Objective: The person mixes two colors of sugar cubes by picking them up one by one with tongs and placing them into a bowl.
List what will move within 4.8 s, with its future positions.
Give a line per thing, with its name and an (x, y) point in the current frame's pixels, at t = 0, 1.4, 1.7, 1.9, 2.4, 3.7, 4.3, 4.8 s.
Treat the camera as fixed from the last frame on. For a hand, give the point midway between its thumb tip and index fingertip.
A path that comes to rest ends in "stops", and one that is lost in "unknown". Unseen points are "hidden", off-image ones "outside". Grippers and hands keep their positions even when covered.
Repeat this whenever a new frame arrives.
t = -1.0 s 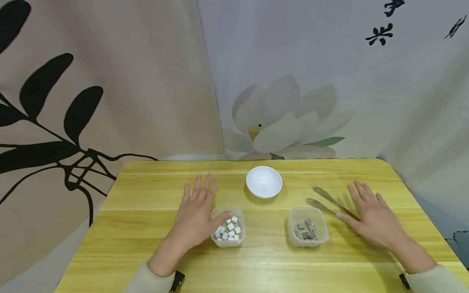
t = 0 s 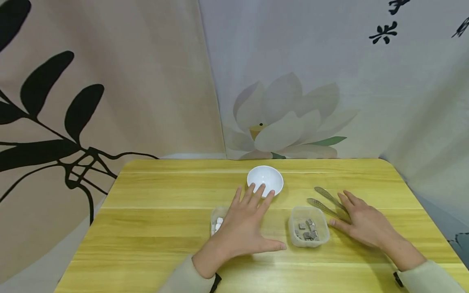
metal tongs: (335, 207) (341, 201) (346, 200) (349, 199) (356, 197) (355, 212) (350, 214) (350, 215)
left hand: (276, 216) (297, 223) (299, 224) (298, 226) (301, 224) (298, 223) (294, 223) (290, 225)
right hand: (330, 207) (340, 205) (346, 205) (348, 204) (355, 202) (352, 215) (347, 218) (346, 219)

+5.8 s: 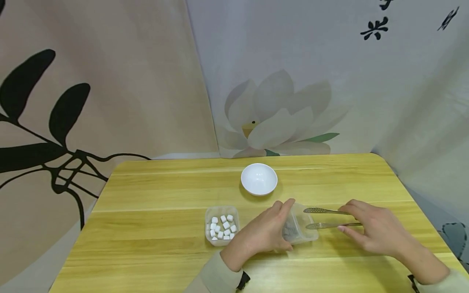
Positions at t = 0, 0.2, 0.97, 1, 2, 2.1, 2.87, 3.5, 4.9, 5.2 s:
metal tongs: (336, 219) (334, 219) (326, 219) (326, 219) (320, 221) (320, 221) (324, 219) (333, 216) (305, 177) (330, 184)
right hand: (333, 220) (331, 221) (323, 221) (322, 221) (319, 223) (317, 222) (323, 221) (334, 218) (306, 181) (330, 190)

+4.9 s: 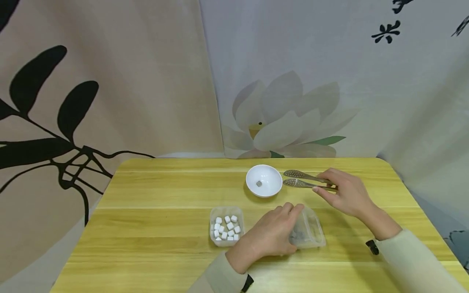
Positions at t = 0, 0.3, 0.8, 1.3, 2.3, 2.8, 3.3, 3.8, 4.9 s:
metal tongs: (311, 181) (337, 188) (348, 214) (328, 225) (324, 226) (333, 223) (346, 212) (327, 189) (333, 193)
right hand: (311, 185) (336, 195) (348, 218) (325, 226) (319, 230) (331, 226) (347, 218) (329, 195) (333, 198)

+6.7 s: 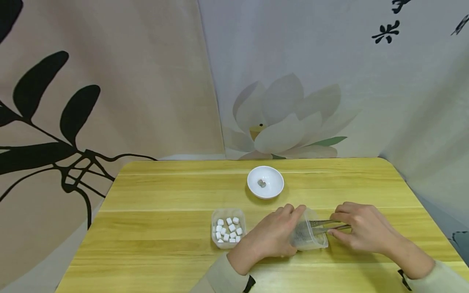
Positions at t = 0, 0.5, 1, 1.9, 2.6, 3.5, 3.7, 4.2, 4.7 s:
metal tongs: (328, 225) (327, 226) (329, 227) (332, 223) (346, 209) (299, 179) (309, 181) (345, 197) (344, 217)
brown sugar cube: hidden hidden hidden hidden hidden (270, 193) (259, 188) stops
right hand: (323, 227) (324, 228) (325, 229) (325, 226) (344, 212) (301, 182) (310, 184) (342, 200) (342, 219)

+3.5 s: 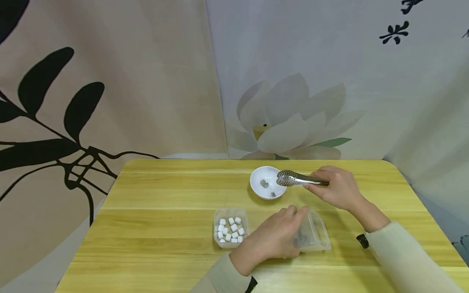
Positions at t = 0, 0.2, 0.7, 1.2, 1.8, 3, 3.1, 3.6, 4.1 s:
metal tongs: (303, 180) (312, 182) (349, 200) (347, 220) (333, 230) (328, 231) (331, 230) (344, 223) (349, 210)
brown sugar cube: (273, 194) (262, 189) stops
right hand: (304, 183) (313, 185) (346, 203) (345, 222) (327, 231) (323, 232) (325, 232) (341, 226) (346, 214)

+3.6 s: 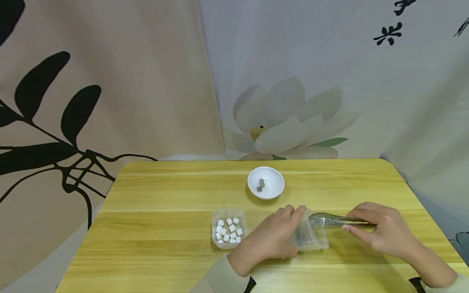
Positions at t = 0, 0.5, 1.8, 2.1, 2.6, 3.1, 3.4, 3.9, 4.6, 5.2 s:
metal tongs: (341, 221) (346, 209) (322, 184) (333, 191) (346, 211) (338, 220) (333, 222) (328, 220) (323, 219) (333, 218)
right hand: (338, 225) (343, 213) (321, 187) (332, 195) (344, 214) (334, 222) (330, 223) (326, 222) (320, 220) (330, 220)

